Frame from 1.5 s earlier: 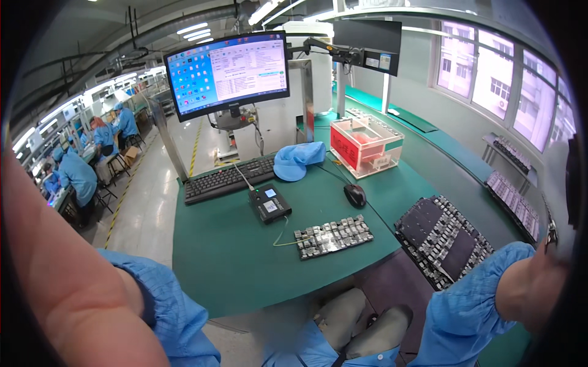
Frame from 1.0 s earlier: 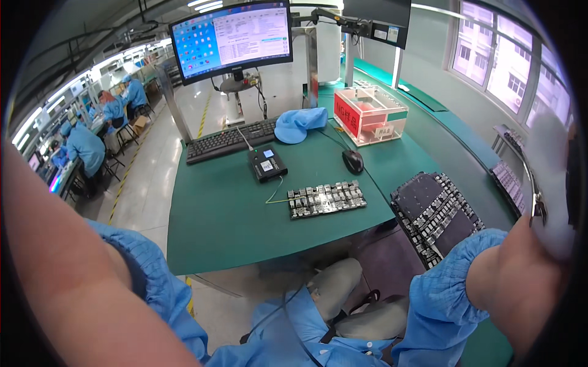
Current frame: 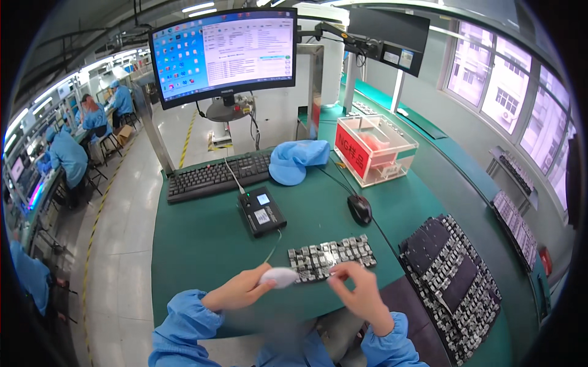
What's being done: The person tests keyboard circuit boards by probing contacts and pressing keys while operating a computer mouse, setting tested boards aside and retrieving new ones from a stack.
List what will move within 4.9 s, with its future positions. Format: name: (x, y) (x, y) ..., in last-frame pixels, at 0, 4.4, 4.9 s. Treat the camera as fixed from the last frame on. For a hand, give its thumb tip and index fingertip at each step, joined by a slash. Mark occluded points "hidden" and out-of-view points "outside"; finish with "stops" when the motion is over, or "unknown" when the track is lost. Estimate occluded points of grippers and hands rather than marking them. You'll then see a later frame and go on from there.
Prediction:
small white oval clip-on device: (279, 277) (190, 224) (190, 224)
left hand: (273, 279)/(271, 277) (297, 249)/(295, 246) (297, 249)/(296, 246)

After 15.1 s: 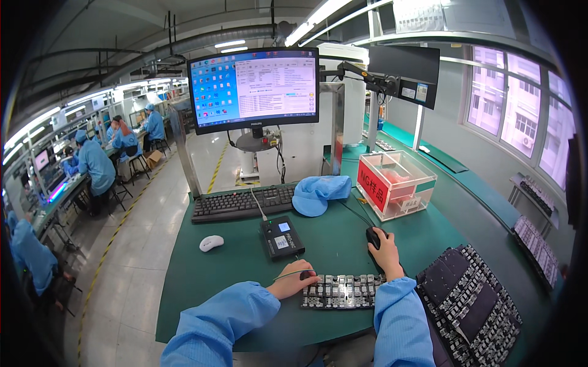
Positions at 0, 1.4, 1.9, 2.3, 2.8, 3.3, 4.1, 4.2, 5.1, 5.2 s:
small white oval clip-on device: (211, 243) (211, 243) (211, 243) (211, 243) (216, 246) (184, 281) hidden hidden hidden hidden
right hand: (370, 246)/(375, 228) (377, 236)/(386, 220) (377, 240)/(390, 222) (257, 224)/(249, 203) (212, 260)/(206, 249) (188, 290)/(183, 276) outside outside outside outside

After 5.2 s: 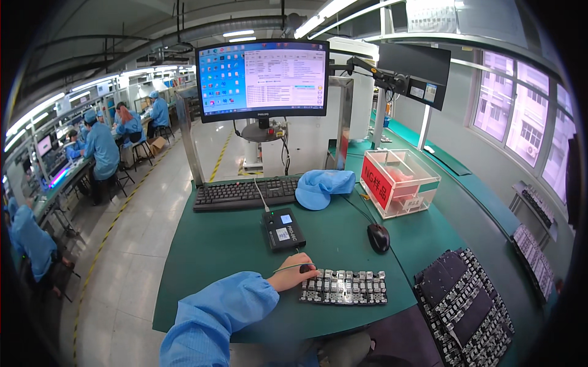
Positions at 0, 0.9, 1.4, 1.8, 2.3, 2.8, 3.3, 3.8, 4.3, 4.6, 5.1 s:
small white oval clip-on device: hidden hidden (251, 364) outside outside outside outside outside outside outside outside
right hand: outside outside outside/(275, 363) outside outside outside outside outside (336, 356)/(332, 344) (329, 317)/(323, 309) outside

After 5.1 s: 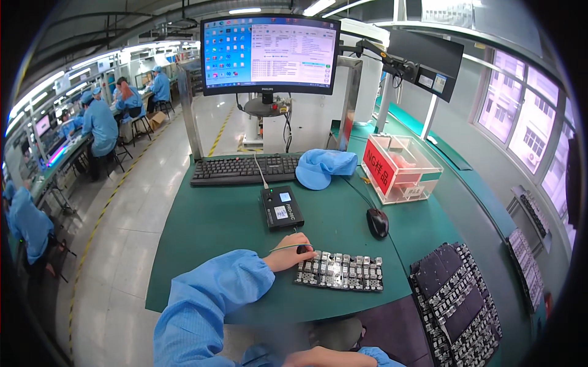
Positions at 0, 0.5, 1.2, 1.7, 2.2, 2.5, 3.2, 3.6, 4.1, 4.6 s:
small white oval clip-on device: (279, 366) (291, 366) outside (290, 353) (272, 366) outside hidden hidden hidden hidden
black test probe with green-yellow wire: (302, 249) (305, 248) (306, 247) (306, 247) (306, 247) (306, 248) (305, 251) (303, 252) (304, 246) (320, 253)
right hand: outside outside outside outside/(304, 361) outside outside (378, 231)/(383, 221) (370, 229)/(374, 216) stops

